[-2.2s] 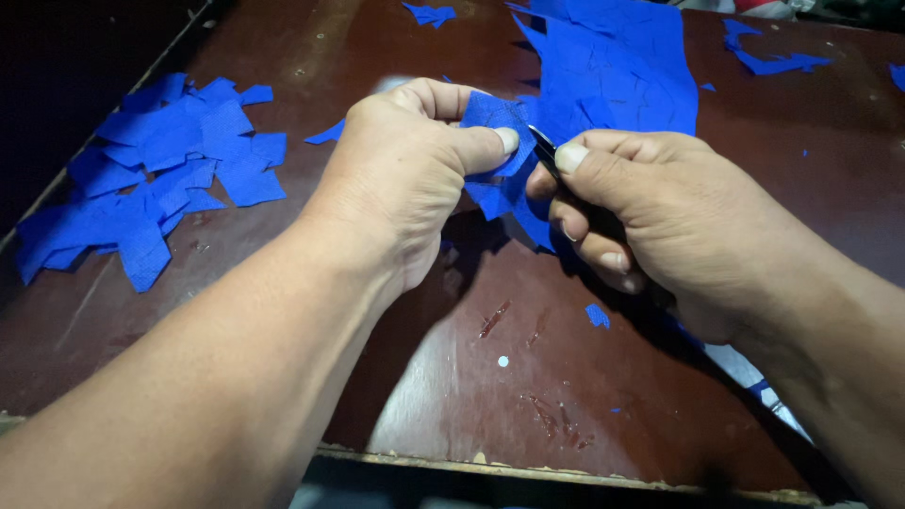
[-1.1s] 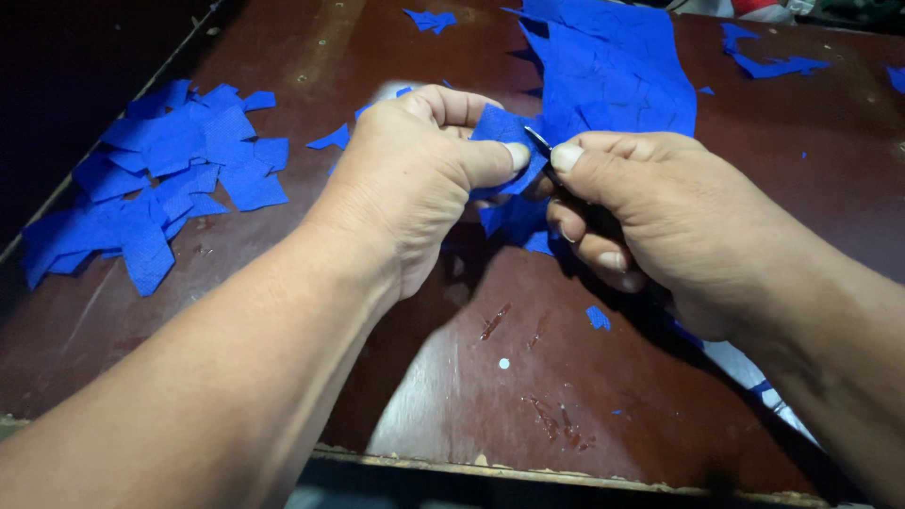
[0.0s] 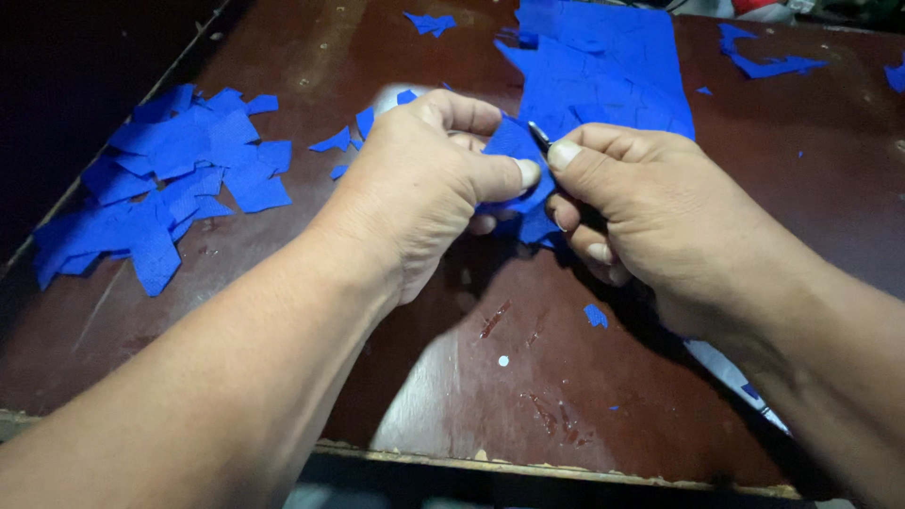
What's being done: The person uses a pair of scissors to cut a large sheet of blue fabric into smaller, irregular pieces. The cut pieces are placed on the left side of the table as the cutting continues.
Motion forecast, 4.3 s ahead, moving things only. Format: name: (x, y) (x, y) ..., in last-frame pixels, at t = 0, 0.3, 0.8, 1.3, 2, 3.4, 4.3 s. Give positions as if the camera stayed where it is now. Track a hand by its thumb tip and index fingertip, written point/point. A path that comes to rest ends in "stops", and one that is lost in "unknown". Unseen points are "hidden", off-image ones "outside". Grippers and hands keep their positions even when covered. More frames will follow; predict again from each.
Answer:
black thread snips (scissors): (577, 198) (602, 197) (629, 200) (637, 215) (620, 199) (584, 208) (583, 210)
large blue fabric sheet: (601, 105) (615, 106) (620, 115) stops
small blue fabric piece: (518, 158) (536, 178) (542, 158) (542, 123) (511, 110) (508, 116) (510, 123)
left hand: (539, 169)/(508, 124) (552, 211)/(539, 134) (528, 143)/(496, 102) (537, 132)/(511, 138) (499, 106)/(484, 119) (511, 143)/(494, 126) (517, 151)/(511, 134)
right hand: (549, 145)/(562, 188) (558, 118)/(576, 170) (589, 134)/(613, 156) (625, 96)/(588, 154) (605, 137)/(563, 148) (558, 157)/(530, 189) (559, 160)/(535, 189)

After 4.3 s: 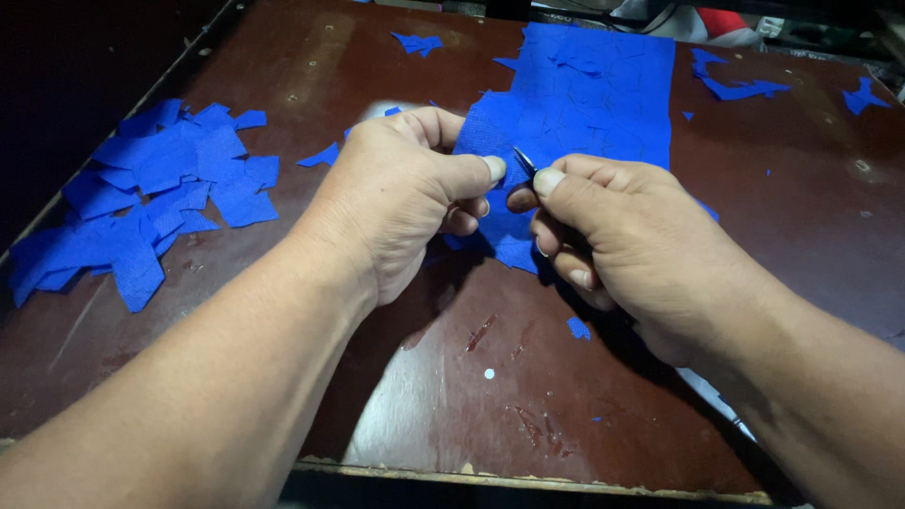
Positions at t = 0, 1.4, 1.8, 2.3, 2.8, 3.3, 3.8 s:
black thread snips (scissors): (566, 226) (586, 221) (582, 234) (574, 238) stops
small blue fabric piece: (495, 141) (497, 127) (516, 136) (525, 146) (530, 152) (529, 154) (520, 148)
left hand: (502, 169)/(496, 152) (494, 151)/(475, 147) (494, 143)/(490, 148) (503, 144)/(481, 163) (506, 152)/(484, 176) (503, 155)/(481, 172) (500, 149)/(476, 140)
right hand: (541, 178)/(519, 205) (569, 163)/(539, 191) (561, 177)/(526, 209) (550, 183)/(515, 222) (547, 184)/(518, 220) (541, 186)/(514, 225) (546, 182)/(525, 215)

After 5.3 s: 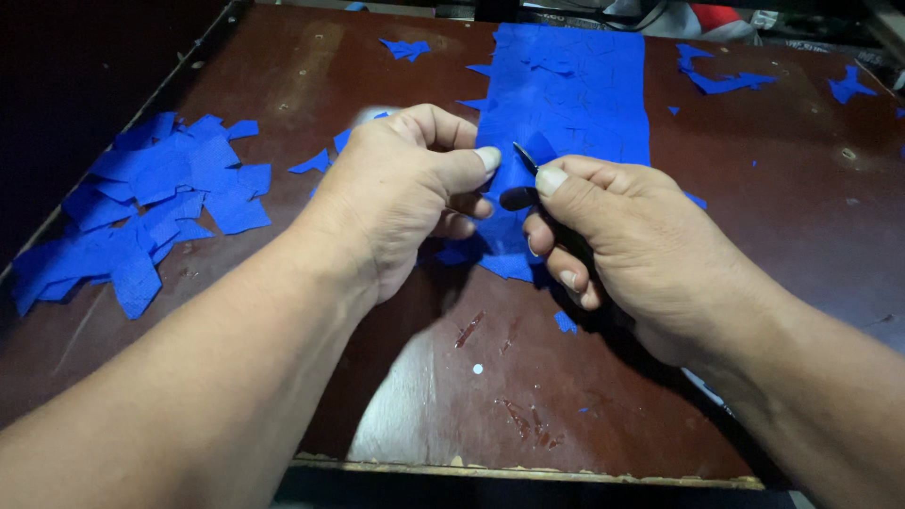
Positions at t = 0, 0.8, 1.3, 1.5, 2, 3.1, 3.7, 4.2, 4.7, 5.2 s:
small blue fabric piece: (509, 150) (510, 144) (511, 142) (511, 141) (511, 139) (496, 132) (498, 143) (505, 145) (505, 143) (512, 139)
left hand: (501, 153)/(478, 150) (518, 156)/(487, 157) (518, 162)/(492, 173) (509, 156)/(486, 166) (511, 158)/(495, 164) (486, 152)/(471, 143) (491, 152)/(472, 147) (492, 159)/(476, 148) (495, 151)/(473, 149) (503, 137)/(469, 151)
right hand: (539, 175)/(537, 221) (539, 170)/(541, 226) (541, 172)/(543, 220) (543, 172)/(545, 219) (542, 170)/(549, 215) (547, 170)/(549, 229) (536, 181)/(534, 220) (528, 188)/(519, 228) (535, 181)/(523, 218) (536, 176)/(545, 225)

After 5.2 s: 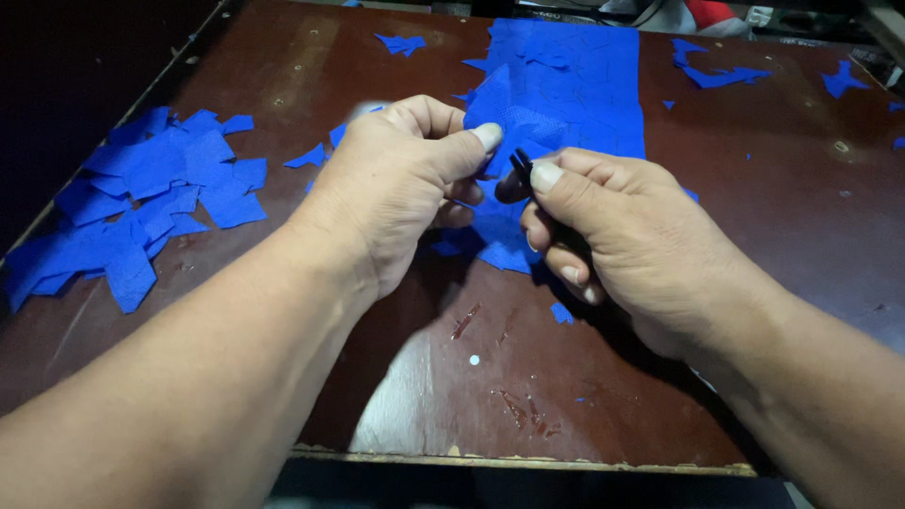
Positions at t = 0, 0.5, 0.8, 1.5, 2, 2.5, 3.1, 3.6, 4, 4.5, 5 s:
small blue fabric piece: (506, 130) (514, 136) (514, 136) (528, 130) (534, 125) (532, 126) (502, 134) (495, 141) (486, 146) (498, 157) (501, 162)
left hand: (498, 128)/(463, 142) (508, 148)/(482, 144) (508, 148)/(481, 145) (528, 135)/(497, 149) (535, 132)/(500, 156) (525, 127)/(496, 154) (495, 138)/(487, 143) (490, 130)/(467, 159) (480, 117)/(470, 152) (501, 123)/(479, 161) (496, 141)/(492, 147)
right hand: (531, 167)/(540, 215) (534, 162)/(537, 227) (536, 160)/(535, 217) (548, 156)/(554, 201) (547, 148)/(547, 210) (541, 161)/(553, 208) (551, 160)/(515, 185) (538, 163)/(507, 194) (543, 163)/(507, 197) (539, 164)/(525, 201) (540, 163)/(525, 201)

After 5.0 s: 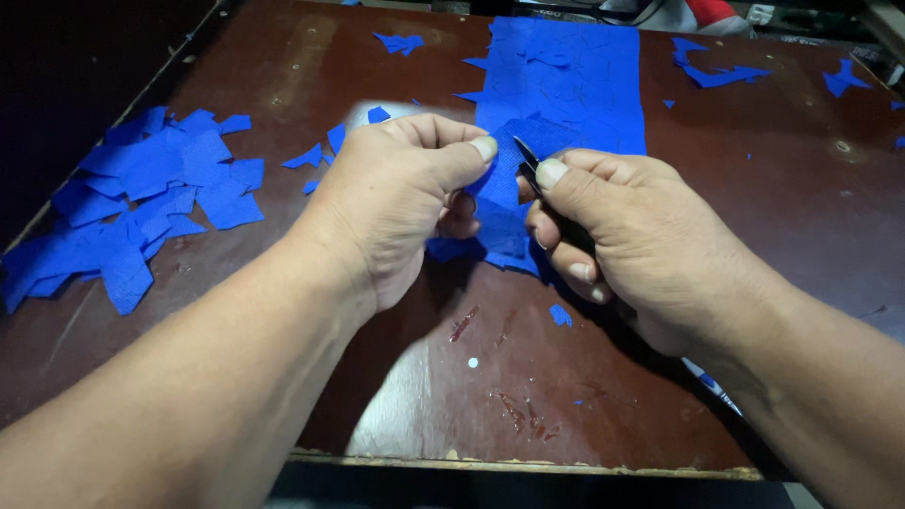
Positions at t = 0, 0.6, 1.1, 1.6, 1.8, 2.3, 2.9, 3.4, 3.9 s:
black thread snips (scissors): (564, 223) (561, 224) (562, 223) (588, 211) (590, 212) (572, 219) (566, 225) (566, 228) (602, 220)
small blue fabric piece: (499, 164) (497, 169) (494, 180) (476, 144) (471, 138) (458, 148) (330, 125) (174, 157) (193, 165)
left hand: (495, 142)/(490, 148) (501, 145)/(490, 153) (507, 161)/(497, 167) (467, 141)/(459, 128) (475, 142)/(450, 116) (448, 133)/(466, 102) (311, 127)/(332, 79) (161, 148)/(173, 102) (491, 258)/(465, 234)
right hand: (539, 164)/(524, 203) (531, 167)/(539, 215) (534, 167)/(543, 215) (571, 149)/(542, 170) (580, 145)/(543, 169) (548, 159)/(520, 182) (547, 165)/(519, 181) (544, 167)/(517, 181) (542, 190)/(536, 172)

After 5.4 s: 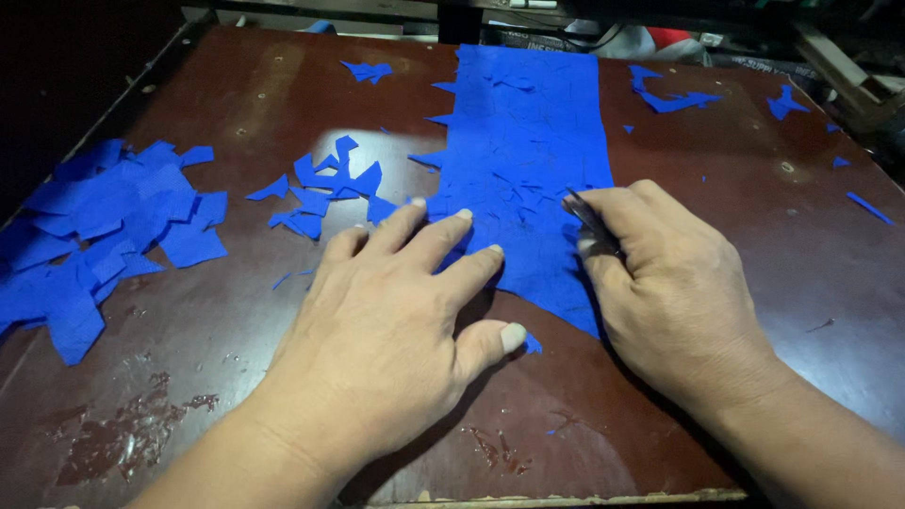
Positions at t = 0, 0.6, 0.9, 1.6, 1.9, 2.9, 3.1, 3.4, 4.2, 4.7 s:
black thread snips (scissors): (597, 226) (647, 268) (619, 279) (656, 233) (710, 212) (696, 228) (696, 214) (688, 209) hidden hidden
large blue fabric sheet: (523, 167) (518, 163) (506, 160) (542, 167) (559, 167) (555, 157) (535, 168) (523, 164) (471, 198) (486, 209)
left hand: (524, 340)/(496, 265) (526, 304)/(492, 246) (531, 308)/(478, 268) (563, 238)/(531, 163) (507, 208)/(440, 173) (544, 186)/(524, 189) (447, 230)/(452, 217) (425, 224)/(445, 209) (416, 264)/(310, 129) (514, 319)/(430, 208)
right hand: (590, 244)/(571, 212) (617, 268)/(625, 265) (615, 274)/(578, 235) (650, 247)/(665, 227) (701, 212)/(702, 215) (652, 224)/(623, 227) (679, 225)/(684, 206) (677, 224)/(677, 143) (506, 207)/(480, 154) (482, 263)/(430, 189)

